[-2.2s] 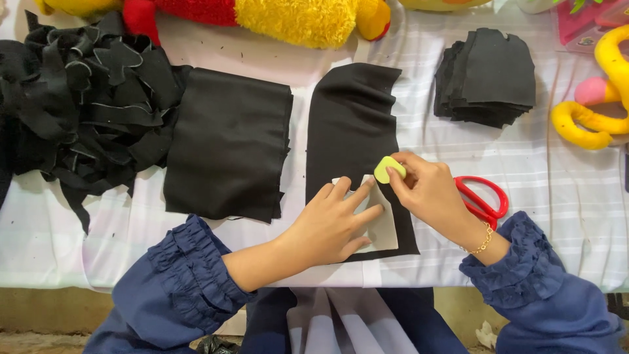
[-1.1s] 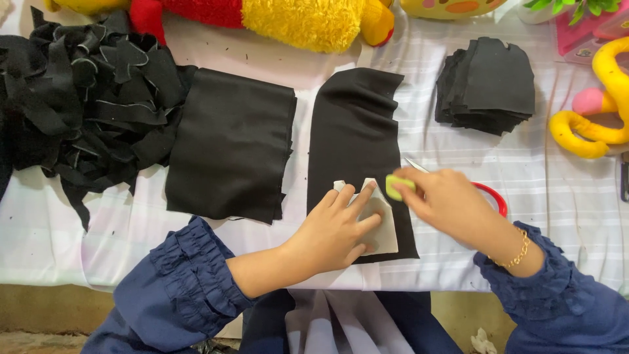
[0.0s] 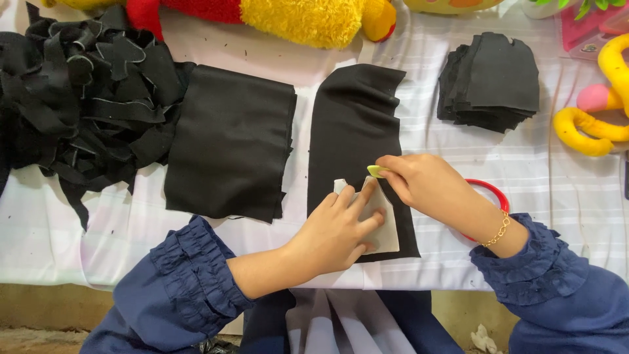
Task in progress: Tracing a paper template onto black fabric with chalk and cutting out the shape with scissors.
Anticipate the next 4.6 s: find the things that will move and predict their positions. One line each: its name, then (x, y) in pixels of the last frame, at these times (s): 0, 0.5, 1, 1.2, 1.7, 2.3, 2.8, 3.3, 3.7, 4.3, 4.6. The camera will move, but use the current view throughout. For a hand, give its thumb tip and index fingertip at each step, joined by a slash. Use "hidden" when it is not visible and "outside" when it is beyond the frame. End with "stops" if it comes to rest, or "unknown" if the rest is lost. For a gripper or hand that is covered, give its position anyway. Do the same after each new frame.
yellow-green tailor's chalk: (377, 171) (363, 179) (357, 192) (358, 188) (382, 172) (356, 171) (351, 169) (354, 180) (353, 187) (336, 171) (337, 172)
left hand: (372, 247)/(382, 215) (371, 246)/(390, 211) (372, 246)/(393, 210) (372, 245)/(392, 209) (372, 246)/(389, 209) (369, 250)/(347, 204) stops
right hand: (381, 174)/(380, 165) (377, 177)/(369, 176) (369, 188)/(364, 190) (363, 185)/(357, 184) (384, 173)/(378, 174) (360, 165)/(360, 172) (350, 164)/(375, 178) (353, 184)/(376, 189) (385, 173)/(382, 192) (336, 173)/(346, 174) (338, 173)/(354, 175)

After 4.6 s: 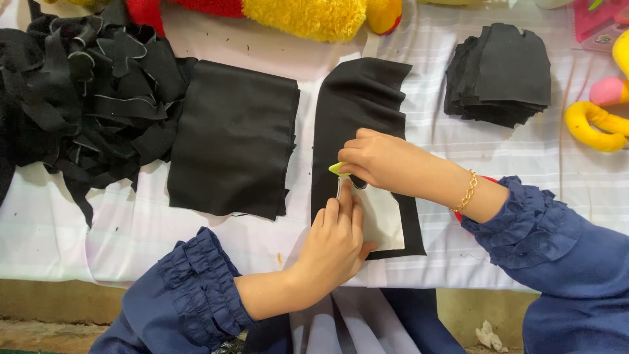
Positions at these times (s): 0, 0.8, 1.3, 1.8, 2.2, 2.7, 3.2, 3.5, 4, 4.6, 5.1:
yellow-green tailor's chalk: (340, 168) (338, 182) (332, 210) (386, 154) (409, 182) (412, 200) (416, 236) (425, 226) (407, 242) (407, 237) (348, 259)
left hand: (373, 237)/(350, 198) (359, 237)/(360, 204) (347, 243)/(356, 230) (344, 237)/(387, 197) (387, 234)/(384, 193) (393, 238)/(385, 196) (400, 234)/(385, 195) (395, 236)/(386, 195) (378, 227)/(382, 197) (340, 248)/(382, 215) (344, 244)/(387, 224)
right hand: (340, 169)/(357, 171) (368, 163)/(342, 178) (359, 187)/(362, 210) (376, 157)/(378, 157) (403, 179)/(403, 182) (406, 195)/(417, 216) (411, 232)/(426, 252) (416, 230)/(414, 231) (407, 242)/(396, 229) (403, 241)/(397, 230) (359, 262)/(350, 252)

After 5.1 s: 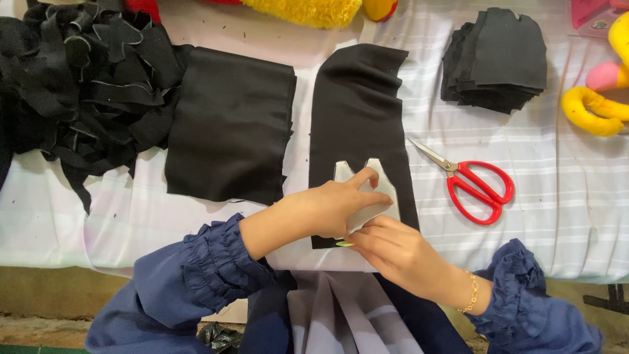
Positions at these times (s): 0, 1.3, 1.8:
yellow-green tailor's chalk: (346, 243) (366, 240) (363, 240)
right hand: (357, 246)/(348, 235) (377, 243)/(367, 236) (381, 240)/(365, 234)

